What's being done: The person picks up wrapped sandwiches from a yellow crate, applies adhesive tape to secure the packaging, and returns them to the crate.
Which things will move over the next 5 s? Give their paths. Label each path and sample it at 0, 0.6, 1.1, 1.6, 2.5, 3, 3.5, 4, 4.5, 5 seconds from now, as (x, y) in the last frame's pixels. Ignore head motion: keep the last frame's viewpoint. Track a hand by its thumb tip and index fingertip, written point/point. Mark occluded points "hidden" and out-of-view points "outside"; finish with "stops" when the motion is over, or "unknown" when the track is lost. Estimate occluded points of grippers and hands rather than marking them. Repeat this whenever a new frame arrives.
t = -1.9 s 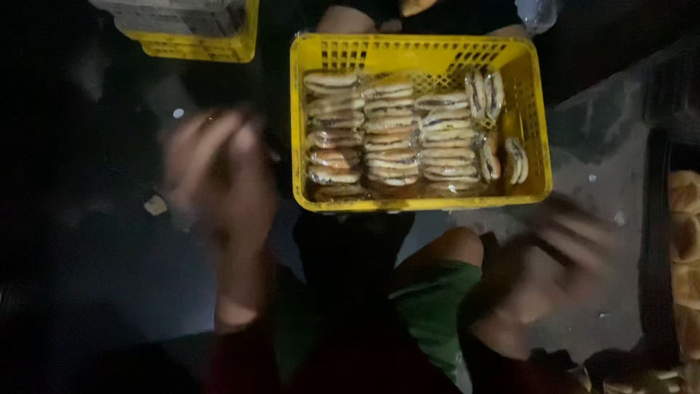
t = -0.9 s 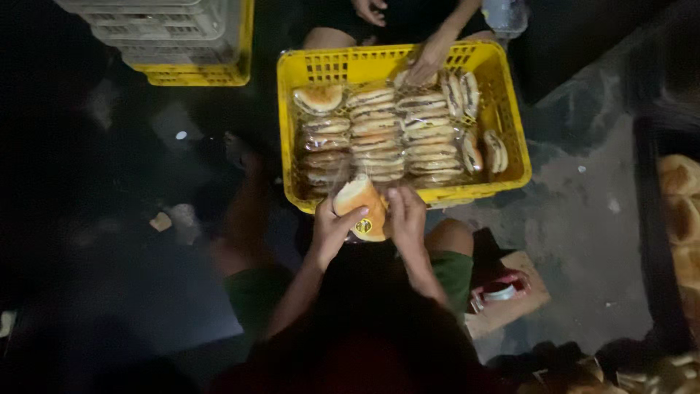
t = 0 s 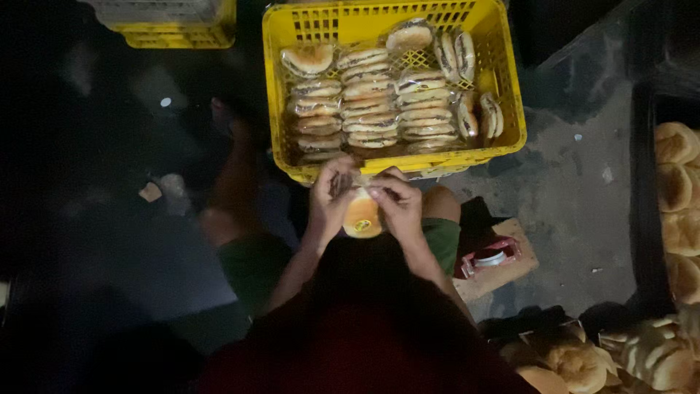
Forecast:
wrapped sandwich: (362, 213) (375, 209) (411, 201) (404, 231) (396, 224) (378, 206) (390, 116) (352, 44) (306, 78) (306, 78)
wrapped sandwich: (307, 59) (307, 59) (307, 59) (307, 59) (307, 59) (307, 59) (307, 59) outside (306, 122) (380, 189)
left hand: (355, 190)/(349, 169) (375, 184)/(362, 167) (409, 194)/(410, 187) (398, 220)/(397, 212) (392, 215)/(392, 203) (372, 193)/(370, 183) (336, 70)/(340, 72) (286, 24)/(275, 16) (267, 106)/(260, 97) (324, 175)/(337, 143)
right hand: (370, 192)/(370, 183) (386, 188)/(386, 188) (425, 192)/(432, 200) (475, 269)/(469, 264) (456, 249)/(455, 242) (381, 214)/(385, 194) (378, 125)/(394, 103) (338, 50)/(351, 27) (293, 96)/(292, 82) (399, 162)/(387, 164)

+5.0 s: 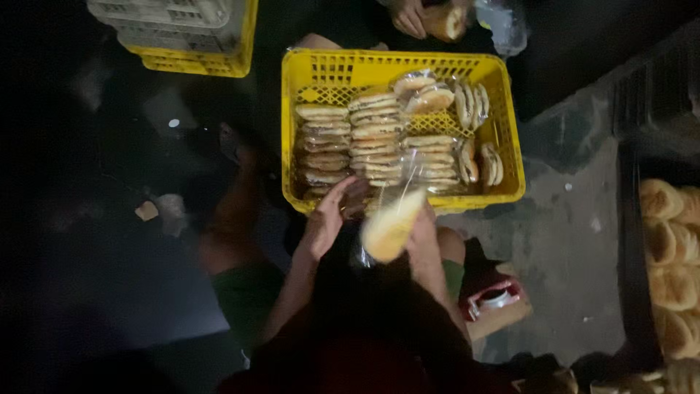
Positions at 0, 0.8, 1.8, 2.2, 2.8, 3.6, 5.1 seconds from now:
wrapped sandwich: (393, 224) (376, 256) (414, 248) (430, 264) (433, 248) (395, 223) (331, 92)
wrapped sandwich: (380, 180) (380, 180) (380, 180) (380, 180) (380, 180) (380, 180) (391, 232)
left hand: (342, 210)/(354, 179) (382, 245)/(376, 215) (415, 230)/(413, 228) (426, 250)/(426, 239) (423, 238)/(426, 224) (396, 221)/(396, 199) (376, 224)/(378, 197)
right hand: (412, 198)/(400, 200) (398, 243)/(398, 227) (423, 233)/(426, 234) (492, 288)/(490, 290) (468, 290)/(469, 283) (409, 212)/(411, 209) (414, 212)/(408, 217)

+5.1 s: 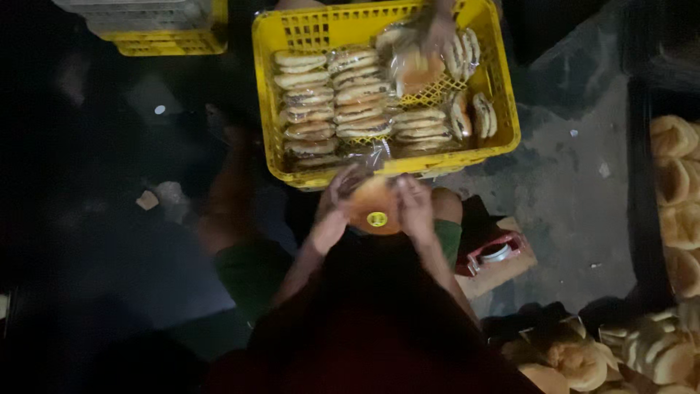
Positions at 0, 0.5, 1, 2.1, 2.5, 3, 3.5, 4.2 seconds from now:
wrapped sandwich: (375, 206) (376, 223) (385, 226) (411, 220) (408, 215) (409, 216) (412, 216) (407, 199)
left hand: (356, 198)/(359, 169) (376, 216)/(377, 195) (382, 191)/(382, 184) (405, 213)/(402, 194) (402, 209)/(399, 193) (400, 205)/(399, 191) (408, 207)/(406, 194) (399, 199)/(393, 191)
right hand: (400, 183)/(395, 188) (394, 199)/(392, 200) (394, 206)/(394, 203) (489, 252)/(486, 254) (470, 261)/(468, 262) (460, 252)/(460, 264) (419, 227)/(421, 220) (422, 219)/(432, 200)

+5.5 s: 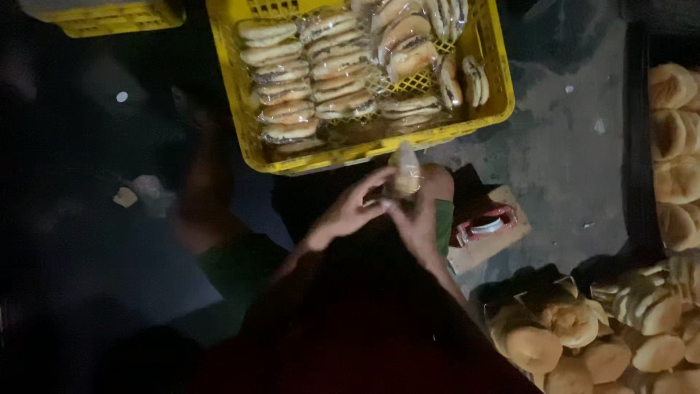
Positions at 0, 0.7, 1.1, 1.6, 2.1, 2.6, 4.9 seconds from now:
wrapped sandwich: (405, 172) (347, 136) (351, 138) stops
wrapped sandwich: (346, 105) (335, 95) (344, 162) (358, 214) (349, 232) (363, 233) (386, 212)
left hand: (383, 192)/(381, 168) (322, 82)/(326, 84) (304, 170)/(312, 138) (342, 202)/(345, 170) (349, 207)/(337, 172) (355, 192)/(358, 183) (378, 204)/(377, 188)
right hand: (392, 198)/(409, 173) (365, 138)/(357, 121) (371, 136)/(361, 139) (379, 176)/(376, 185) (365, 203)/(363, 188) (376, 204)/(374, 199) (450, 236)/(455, 230)

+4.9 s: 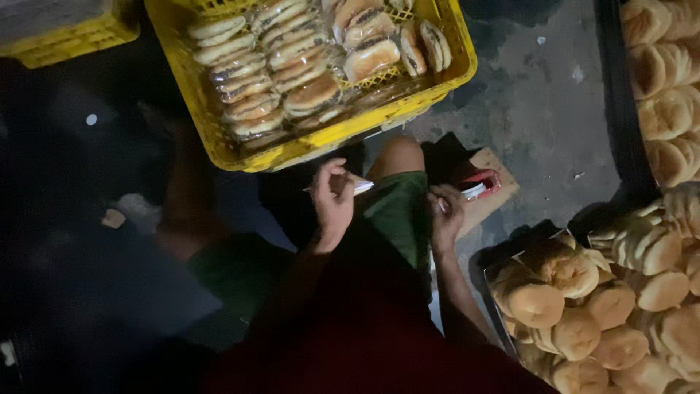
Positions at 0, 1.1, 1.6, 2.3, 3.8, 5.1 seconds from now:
wrapped sandwich: (357, 185) (321, 81) (315, 96) (307, 118) stops
wrapped sandwich: (312, 95) (308, 91) (307, 93) (316, 192) (361, 165) (352, 164)
left hand: (348, 179)/(343, 162) (300, 93)/(294, 88) (269, 103)/(268, 86) (300, 178)/(302, 162) (349, 148)/(342, 141) (342, 157)/(338, 144)
right hand: (432, 200)/(435, 194) (337, 97)/(330, 68) (331, 71)/(311, 71) (320, 154)/(313, 158) (380, 156)/(386, 155) (393, 177)/(395, 172)

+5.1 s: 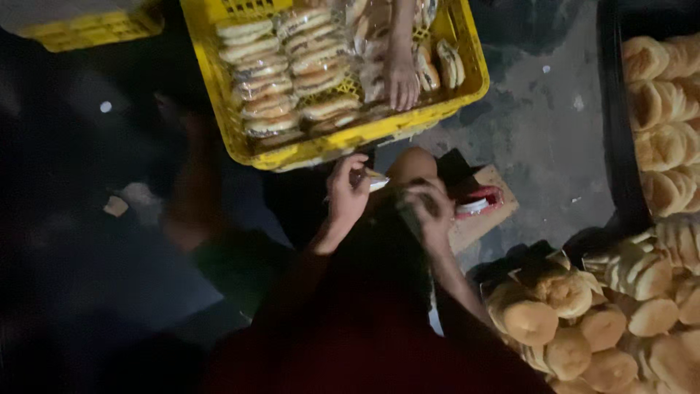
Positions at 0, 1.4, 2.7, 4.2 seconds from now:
wrapped sandwich: (373, 181) (335, 93) (333, 113) (333, 113)
wrapped sandwich: (322, 81) (332, 42) (342, 191) (371, 171)
left hand: (364, 173)/(363, 159) (307, 43)/(308, 35) (338, 169)/(337, 146) (361, 166)/(355, 154)
right hand: (410, 199)/(413, 193) (339, 111)/(325, 86) (355, 164)/(354, 157) (433, 216)/(456, 216)

